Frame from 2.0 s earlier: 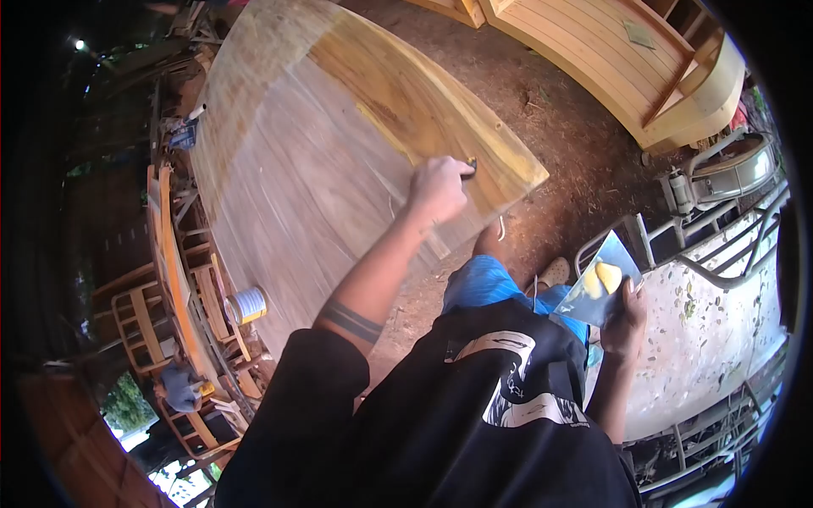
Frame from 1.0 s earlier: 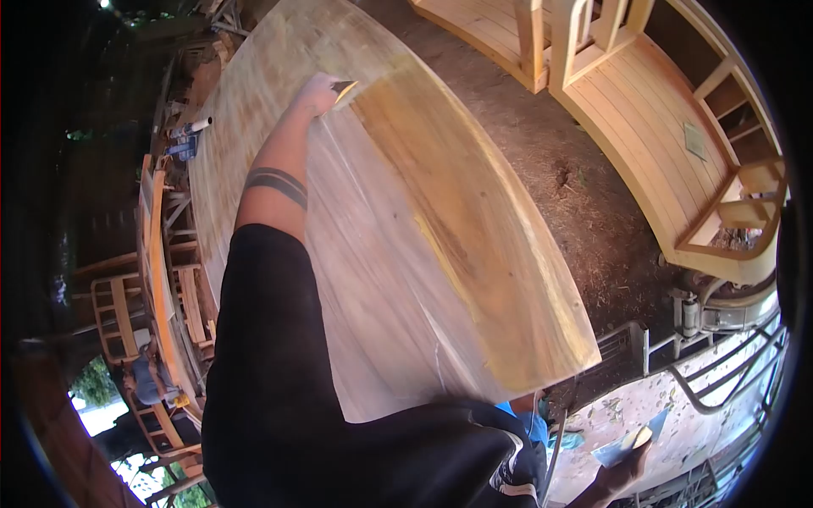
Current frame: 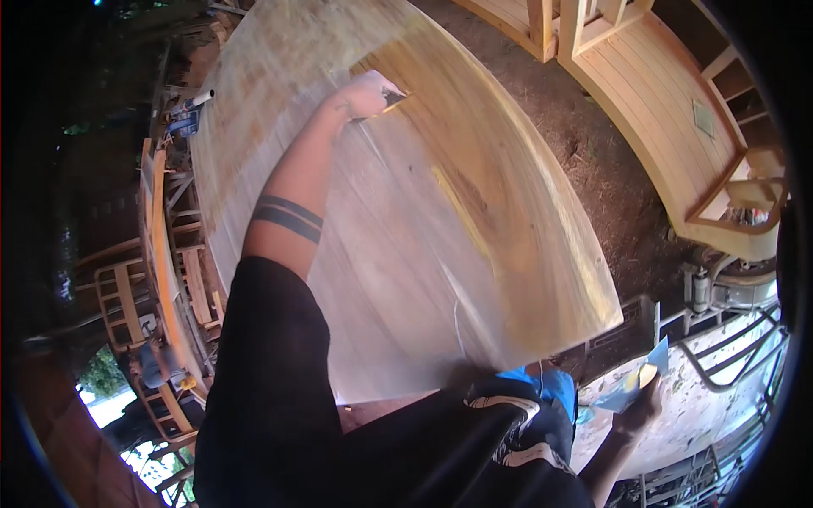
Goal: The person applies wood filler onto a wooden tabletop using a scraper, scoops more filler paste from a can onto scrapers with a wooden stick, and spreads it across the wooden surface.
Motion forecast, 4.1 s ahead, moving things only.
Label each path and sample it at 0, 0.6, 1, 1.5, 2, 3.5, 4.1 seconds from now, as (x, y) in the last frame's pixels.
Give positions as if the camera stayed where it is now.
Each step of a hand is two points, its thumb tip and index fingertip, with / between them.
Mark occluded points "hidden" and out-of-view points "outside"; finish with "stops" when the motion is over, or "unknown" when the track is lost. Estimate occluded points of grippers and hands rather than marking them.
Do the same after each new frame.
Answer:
small dark metal scraper: (393, 100) (540, 337) (554, 392) (348, 95) (349, 38) (412, 103) (435, 120)
wide metal scraper plate with yellow filler: (636, 378) (645, 419) (641, 438) (644, 438) (637, 404) (625, 396) (616, 400)
left hand: (373, 108)/(401, 95) (523, 350)/(539, 333) (547, 410)/(560, 394) (337, 106)/(344, 88) (342, 43)/(353, 34) (413, 128)/(423, 113) (425, 139)/(442, 124)
right hand: (659, 381)/(653, 364) (665, 425)/(663, 408) (659, 444)/(659, 429) (659, 447)/(658, 429) (660, 409)/(653, 393) (648, 400)/(639, 378) (636, 406)/(632, 385)

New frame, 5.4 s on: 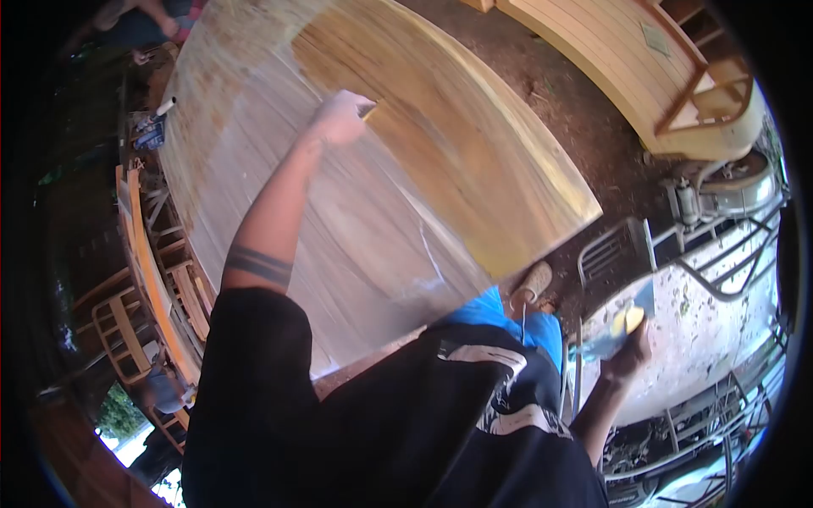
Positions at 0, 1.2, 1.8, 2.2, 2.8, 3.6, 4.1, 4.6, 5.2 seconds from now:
small dark metal scraper: (366, 110) (587, 337) (616, 473) (565, 451) (564, 497) outside (517, 493) (491, 456) (331, 248)
wide metal scraper plate with yellow filler: (619, 320) (646, 369) (651, 436) (650, 466) (626, 462) (620, 461) (606, 482) (560, 433) (422, 223)
left hand: (362, 119)/(378, 110) (583, 343)/(593, 323) (597, 484)/(618, 470) (552, 457)/(570, 443) (531, 502)/(564, 504) outside (491, 497)/(531, 496) (485, 472)/(523, 460) (340, 299)/(347, 271)
right hand: (642, 328)/(636, 306) (667, 371)/(661, 357) (671, 436)/(667, 422) (671, 467)/(668, 454) (654, 463)/(650, 447) (642, 463)/(638, 450) (630, 485)/(627, 468) (591, 431)/(577, 423) (435, 201)/(452, 195)

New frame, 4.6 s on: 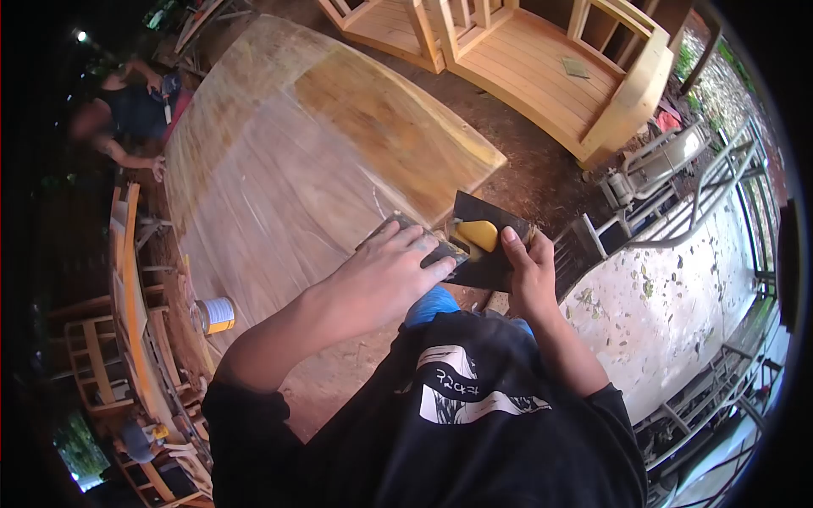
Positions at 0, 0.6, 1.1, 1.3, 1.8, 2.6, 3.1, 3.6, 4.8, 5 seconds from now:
small dark metal scraper: (417, 240) (311, 157) (298, 156) (301, 169) (272, 89) (281, 73) (281, 83) (273, 80) (337, 124) (274, 84)
wide metal scraper plate with yellow filler: (485, 243) (367, 145) (344, 142) (345, 132) (416, 138) (411, 155) (417, 154) (413, 151) (489, 190) (490, 187)
left hand: (419, 276)/(453, 258) (312, 186)/(319, 168) (299, 174)/(309, 168) (297, 183)/(317, 175) (265, 95)/(275, 86) (277, 77)/(288, 72) (277, 89)/(281, 84) (271, 78)/(282, 72) (331, 131)/(341, 118) (275, 90)/(279, 83)
right hand: (509, 224)/(498, 233) (372, 122)/(384, 128) (348, 120)/(356, 124) (352, 109)/(359, 115) (431, 117)/(436, 122) (426, 136)/(431, 142) (432, 133)/(437, 140) (427, 132)/(432, 138) (513, 177)/(508, 178) (509, 173)/(508, 176)

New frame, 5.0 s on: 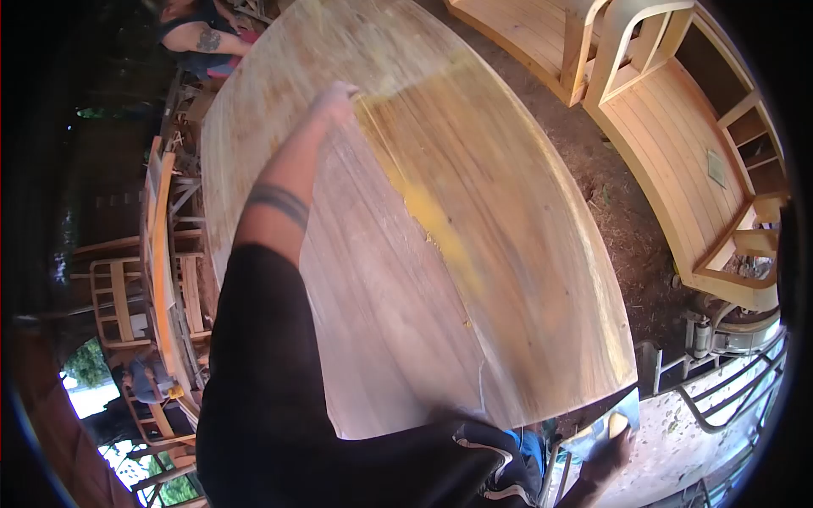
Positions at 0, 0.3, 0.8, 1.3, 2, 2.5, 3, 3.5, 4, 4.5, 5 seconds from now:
small dark metal scraper: (352, 95) (347, 121) (508, 392) (534, 474) (543, 461) outside (227, 192) (166, 199) (103, 308) stops
wide metal scraper plate with yellow filler: (605, 427) (602, 421) (607, 460) (604, 495) (601, 495) (601, 486) (598, 480) (593, 472) (577, 474) (585, 489) outside
left hand: (352, 106)/(361, 93) (351, 117)/(370, 107) (462, 295)/(488, 282) (540, 442)/(549, 427) (527, 404)/(539, 387) (496, 397)/(513, 376) (256, 151)/(261, 152) (198, 173)/(201, 172) (216, 193)/(225, 195) (379, 378)/(387, 379) (374, 412)/(379, 413)
right hand: (629, 434)/(627, 417) (626, 424)/(622, 408) (630, 462)/(628, 446) (624, 497)/(621, 485) (621, 501)/(619, 490) (623, 493)/(622, 480) (619, 493)/(618, 474) (616, 490)/(619, 461) (604, 491)/(607, 468) (610, 504)/(613, 477) outside/(568, 502)

